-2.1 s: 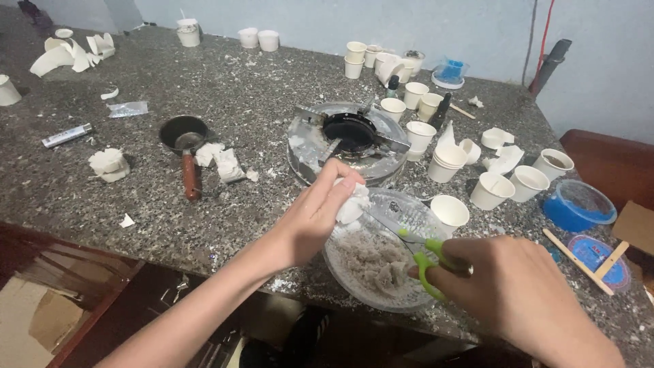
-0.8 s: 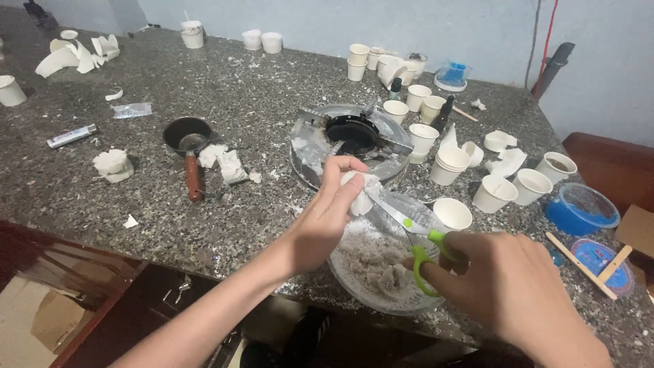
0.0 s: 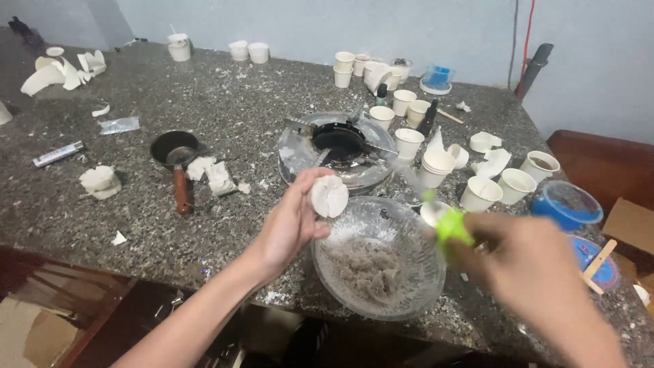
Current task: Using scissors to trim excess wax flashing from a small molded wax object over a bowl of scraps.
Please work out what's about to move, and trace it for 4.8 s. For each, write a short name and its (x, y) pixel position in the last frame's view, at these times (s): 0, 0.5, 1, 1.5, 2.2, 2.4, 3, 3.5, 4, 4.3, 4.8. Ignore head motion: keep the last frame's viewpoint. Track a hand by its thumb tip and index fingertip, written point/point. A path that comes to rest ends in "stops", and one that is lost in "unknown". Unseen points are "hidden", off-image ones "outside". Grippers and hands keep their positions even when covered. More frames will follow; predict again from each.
small white molded wax piece: (329, 196) (334, 190) (340, 192) (340, 193) (354, 217) (355, 205) (351, 183) (340, 186) (340, 200) (344, 207) (348, 201)
green-handled scissors: (437, 209) (409, 226) (402, 229) (395, 234) (477, 181) (458, 191) (423, 243) (402, 245) (402, 251) (403, 258) (400, 252)
left hand: (308, 175)/(340, 183) (320, 179)/(338, 172) (324, 183)/(343, 171) (317, 174)/(350, 171) (363, 233)/(369, 203) (365, 223)/(370, 189) (335, 186)/(350, 157) (328, 187)/(345, 162) (332, 214)/(351, 180) (335, 219)/(357, 189) (342, 212)/(360, 181)
right hand: (447, 248)/(448, 256) (415, 252)/(411, 266) (419, 249)/(423, 277) (413, 256)/(445, 281) (470, 205)/(467, 235) (453, 218)/(448, 225) (437, 270)/(440, 282) (412, 280)/(446, 286) (417, 285)/(461, 295) (415, 291)/(465, 299) (415, 281)/(467, 293)

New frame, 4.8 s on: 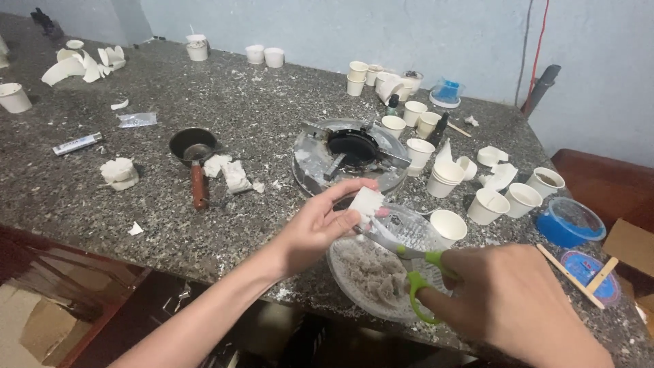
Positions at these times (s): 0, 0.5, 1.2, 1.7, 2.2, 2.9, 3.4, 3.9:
small white molded wax piece: (367, 205) (352, 192) (361, 196) (359, 196) (359, 196) (368, 213) (368, 212) (359, 202)
green-handled scissors: (411, 259) (394, 301) (392, 286) (398, 265) (404, 263) (409, 272) (411, 270) (405, 262)
left hand: (362, 216)/(377, 187) (346, 194)/(356, 183) (344, 195)/(367, 177) (344, 197)/(366, 175) (347, 193)/(364, 170) (362, 220)/(377, 199) (361, 218)/(376, 197) (359, 208)/(364, 183)
right hand: (425, 287)/(476, 302) (398, 331)/(422, 330) (393, 312)/(417, 327) (405, 299)/(447, 323) (412, 300)/(461, 324) (424, 306)/(481, 318) (430, 302)/(481, 317) (419, 291)/(454, 299)

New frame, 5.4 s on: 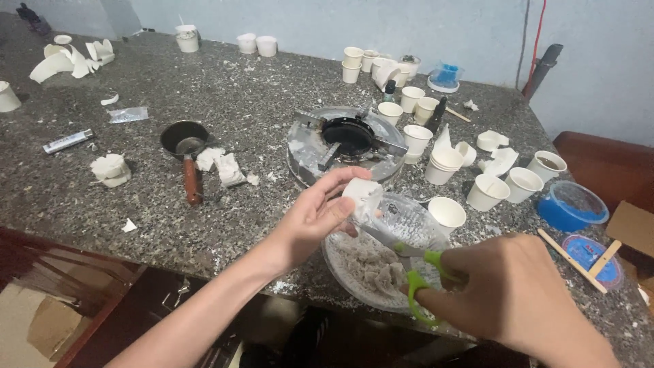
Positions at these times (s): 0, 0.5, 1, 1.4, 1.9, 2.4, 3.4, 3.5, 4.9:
small white molded wax piece: (363, 198) (351, 177) (352, 180) (344, 161) (350, 163) (339, 167) (353, 189) (355, 191) (345, 187)
green-handled scissors: (407, 256) (403, 230) (430, 210) (375, 231) (376, 225) (394, 221) (391, 234) stops
left hand: (355, 204)/(371, 179) (338, 176)/(357, 169) (336, 177)/(351, 156) (324, 160)/(346, 136) (338, 166)/(348, 141) (319, 166)/(335, 146) (341, 179)/(357, 166) (345, 178)/(359, 167) (332, 175)/(351, 168)
right hand: (424, 288)/(478, 303) (410, 254)/(456, 265) (430, 236)/(464, 271) (379, 259)/(405, 280) (370, 250)/(412, 275) (396, 249)/(430, 277) (393, 263)/(421, 277) (395, 263)/(426, 280) (393, 261)/(434, 276)

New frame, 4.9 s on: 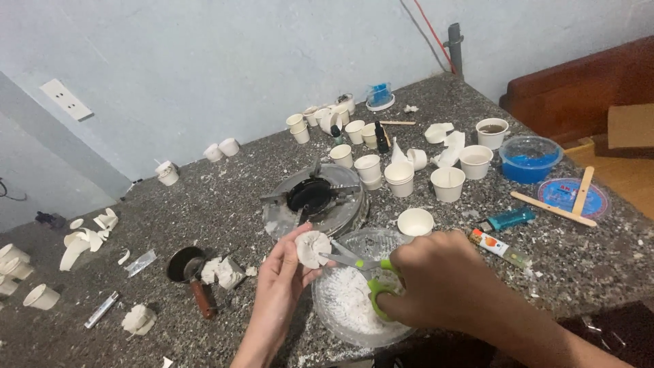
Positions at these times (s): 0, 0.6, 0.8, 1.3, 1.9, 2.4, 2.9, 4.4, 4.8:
green-handled scissors: (368, 269) (371, 265) (378, 241) (365, 271) (371, 271) (377, 247) (368, 269) (372, 264) (364, 271)
left hand: (294, 245)/(312, 229) (301, 256)/(313, 238) (290, 251)/(306, 233) (294, 252)/(306, 233) (307, 260)/(318, 238) (288, 254)/(303, 232) (296, 249)/(317, 229) (286, 246)/(303, 226) (292, 246)/(310, 225)
right hand: (382, 292)/(422, 289) (382, 269)/(423, 287) (394, 263)/(419, 270) (375, 291)/(412, 296) (389, 292)/(422, 292) (388, 270)/(429, 278) (384, 298)/(419, 294) (391, 280)/(427, 288) (379, 299)/(411, 296)

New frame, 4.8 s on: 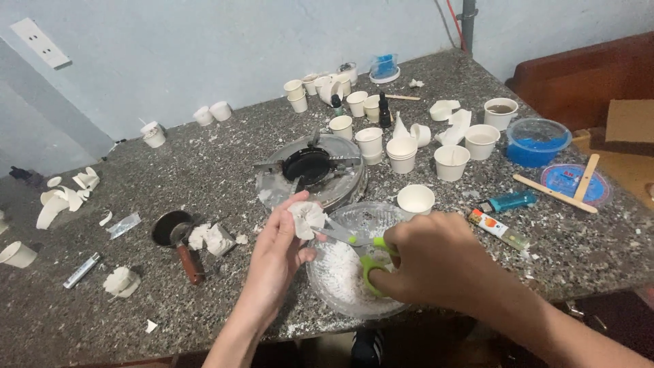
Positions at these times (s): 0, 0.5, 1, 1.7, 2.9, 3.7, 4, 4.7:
green-handled scissors: (362, 244) (362, 248) (365, 247) (365, 249) (362, 241) (362, 227) (362, 256) (364, 237)
left hand: (289, 215)/(308, 195) (303, 219)/(317, 201) (297, 219)/(313, 200) (302, 220)/(318, 203) (297, 216)/(315, 204) (282, 212)/(307, 208) (295, 218)/(306, 198) (288, 219)/(303, 195)
right hand: (375, 273)/(408, 271) (370, 272)/(411, 275) (375, 269)/(414, 273) (373, 278)/(414, 275) (370, 266)/(415, 262) (371, 248)/(402, 262) (382, 269)/(411, 278) (379, 259)/(415, 269)

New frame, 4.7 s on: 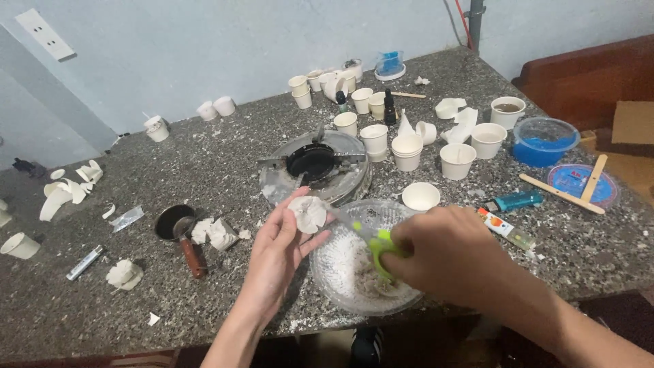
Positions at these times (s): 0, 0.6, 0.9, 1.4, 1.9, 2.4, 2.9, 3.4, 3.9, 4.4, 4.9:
small white molded wax piece: (308, 215) (310, 220) (303, 229) (305, 226) (309, 235) (317, 239) (303, 214) (301, 214) (300, 211) (243, 204) (239, 209)
green-handled scissors: (368, 234) (370, 233) (376, 217) (369, 229) (370, 236) (372, 245) (384, 216) (357, 242) (359, 251) (387, 208) (383, 214)
left hand: (292, 214)/(307, 191) (285, 205)/(323, 196) (274, 209)/(319, 206) (288, 207)/(328, 227) (295, 211)/(294, 258) (309, 215)/(303, 263) (285, 205)/(318, 212) (288, 223)/(297, 192) (289, 222)/(295, 188) (235, 215)/(249, 200) (223, 217)/(246, 201)
right hand: (382, 256)/(418, 267) (392, 239)/(418, 265) (402, 233)/(430, 244) (394, 249)/(431, 259) (389, 261)/(421, 250) (392, 261)/(427, 261) (405, 235)/(446, 250) (380, 263)/(414, 266) (375, 264)/(400, 275) (404, 231)/(444, 241) (396, 238)/(437, 244)

